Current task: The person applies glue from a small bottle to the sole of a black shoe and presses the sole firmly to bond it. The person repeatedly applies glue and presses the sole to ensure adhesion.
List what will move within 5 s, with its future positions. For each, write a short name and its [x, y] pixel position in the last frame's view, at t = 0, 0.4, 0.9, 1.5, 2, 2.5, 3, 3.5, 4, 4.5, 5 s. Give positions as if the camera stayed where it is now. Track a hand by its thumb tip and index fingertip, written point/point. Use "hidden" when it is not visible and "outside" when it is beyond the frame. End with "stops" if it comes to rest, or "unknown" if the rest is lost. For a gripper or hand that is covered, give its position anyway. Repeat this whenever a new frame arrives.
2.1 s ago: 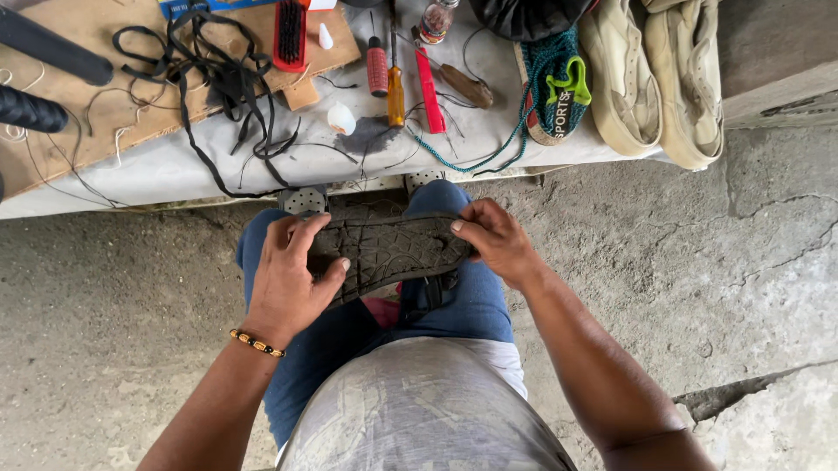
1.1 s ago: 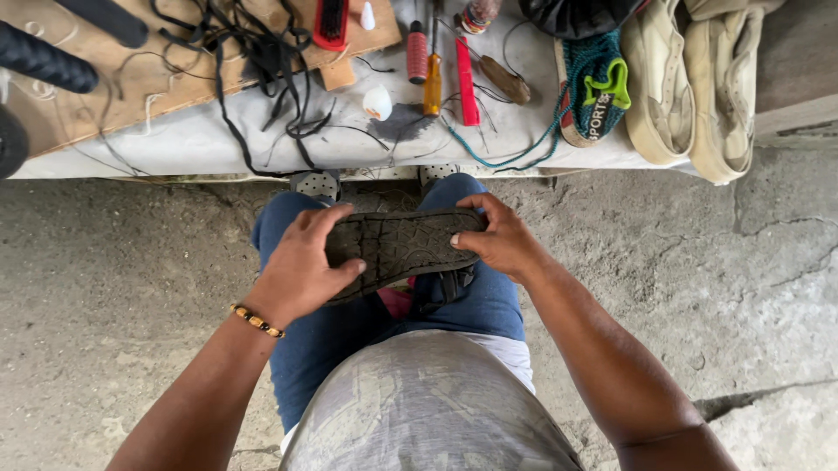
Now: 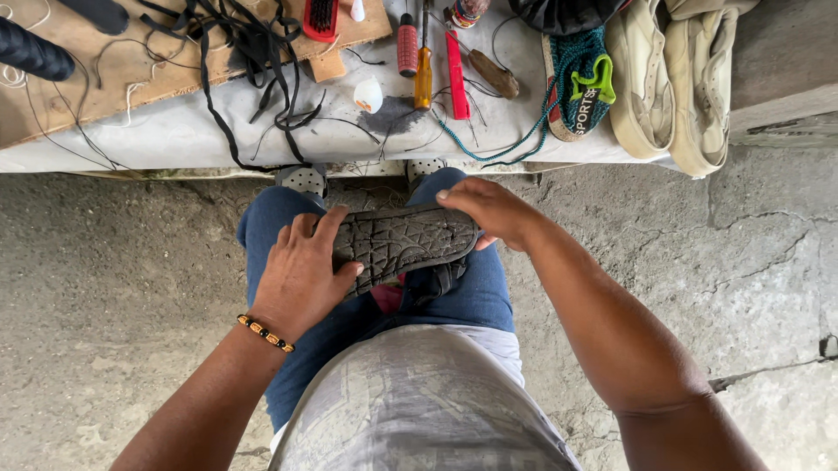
left hand: [357, 268]/[343, 210] [358, 264]/[344, 209] [349, 256]/[342, 209] [357, 255]/[345, 217] stops
right hand: [436, 211]/[449, 205] [443, 234]/[446, 201] stops

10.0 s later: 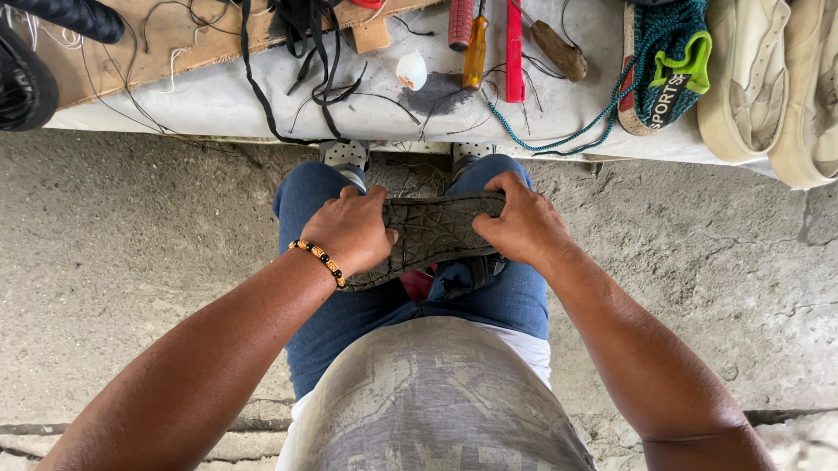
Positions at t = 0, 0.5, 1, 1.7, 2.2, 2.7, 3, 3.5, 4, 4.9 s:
black sandal with worn treaded sole: [420, 233] [420, 233] [420, 232] [411, 237] [402, 240] [404, 238] [404, 238] [402, 255] stops
left hand: [389, 232]/[378, 197] [390, 232]/[377, 198] [392, 232]/[377, 198] [370, 219]/[364, 193] [345, 254]/[331, 214] [358, 254]/[337, 208] [358, 257]/[337, 210] [349, 235]/[348, 214] [343, 238]/[345, 218] [366, 290]/[349, 220]
right hand: [481, 220]/[488, 189] [481, 221]/[488, 189] [483, 220]/[488, 189] [482, 204]/[486, 186] [475, 207]/[474, 185] [474, 203]/[474, 182] [470, 201]/[473, 180] [492, 196]/[479, 185] [477, 228]/[473, 183] [477, 215]/[472, 187]

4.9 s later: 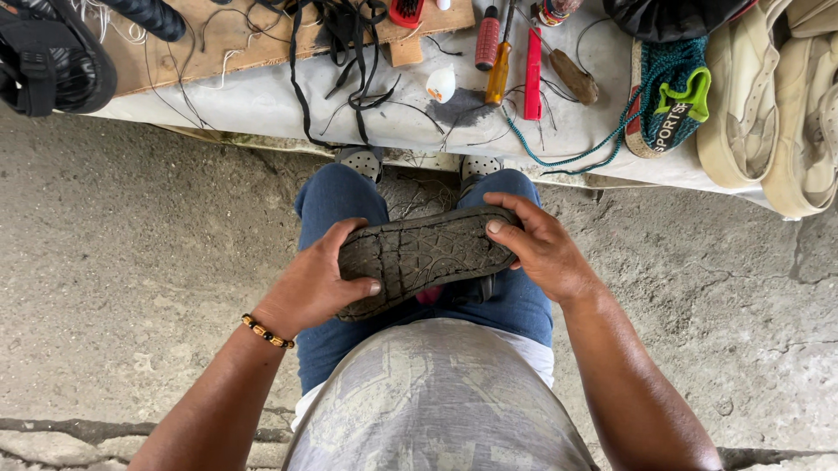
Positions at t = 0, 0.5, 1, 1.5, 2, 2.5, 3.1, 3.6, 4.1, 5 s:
black sandal with worn treaded sole: [422, 256] [426, 263] [424, 259] [426, 246] [430, 224] stops
left hand: [380, 288]/[368, 221] [385, 282]/[373, 225] [382, 267]/[373, 223] [378, 266]/[379, 207] [387, 234]/[386, 184] stops
right hand: [491, 222]/[485, 198] [496, 221]/[491, 199] [498, 212]/[491, 194] [490, 238]/[492, 202] [493, 217]/[498, 183] stops

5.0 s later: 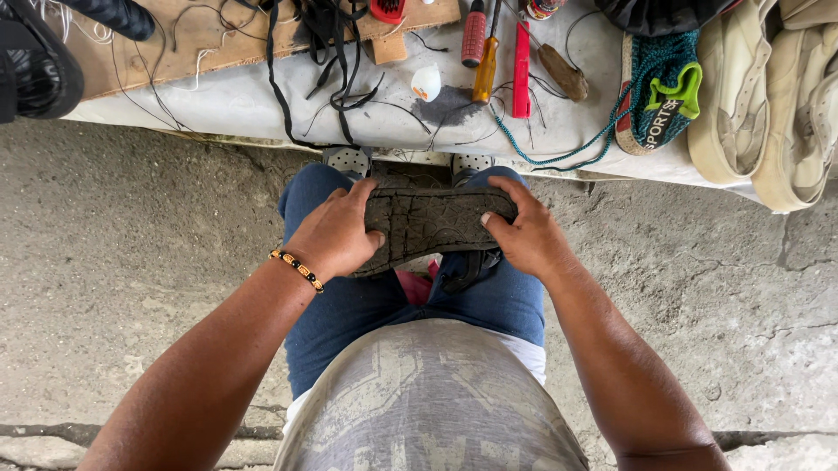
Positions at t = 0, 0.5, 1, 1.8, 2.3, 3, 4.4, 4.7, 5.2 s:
left hand: [378, 231]/[372, 183] [377, 231]/[371, 184] [379, 231]/[372, 182] [378, 230]/[371, 184] [377, 231]/[371, 183] [377, 232]/[370, 182] [385, 209]/[370, 185] stops

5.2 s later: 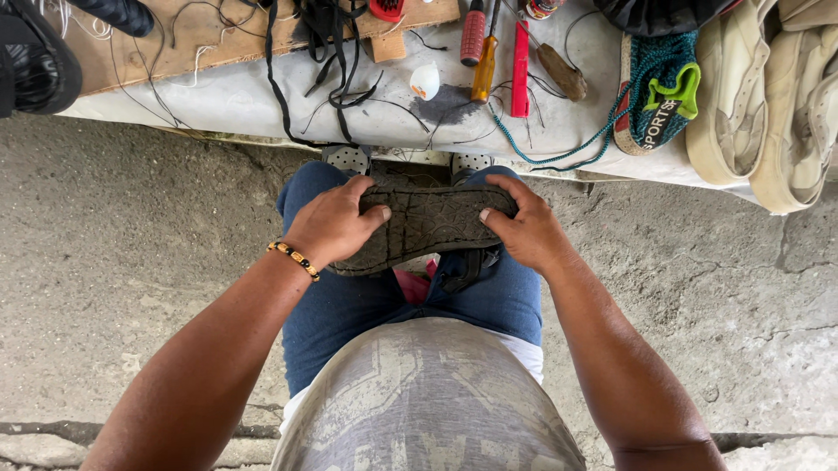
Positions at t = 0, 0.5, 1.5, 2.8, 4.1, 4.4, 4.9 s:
left hand: [381, 206]/[368, 182] [385, 220]/[371, 183] [382, 219]/[368, 182] [382, 218]/[368, 181] [380, 228]/[369, 183] [377, 226]/[370, 180] [386, 237]/[371, 179]

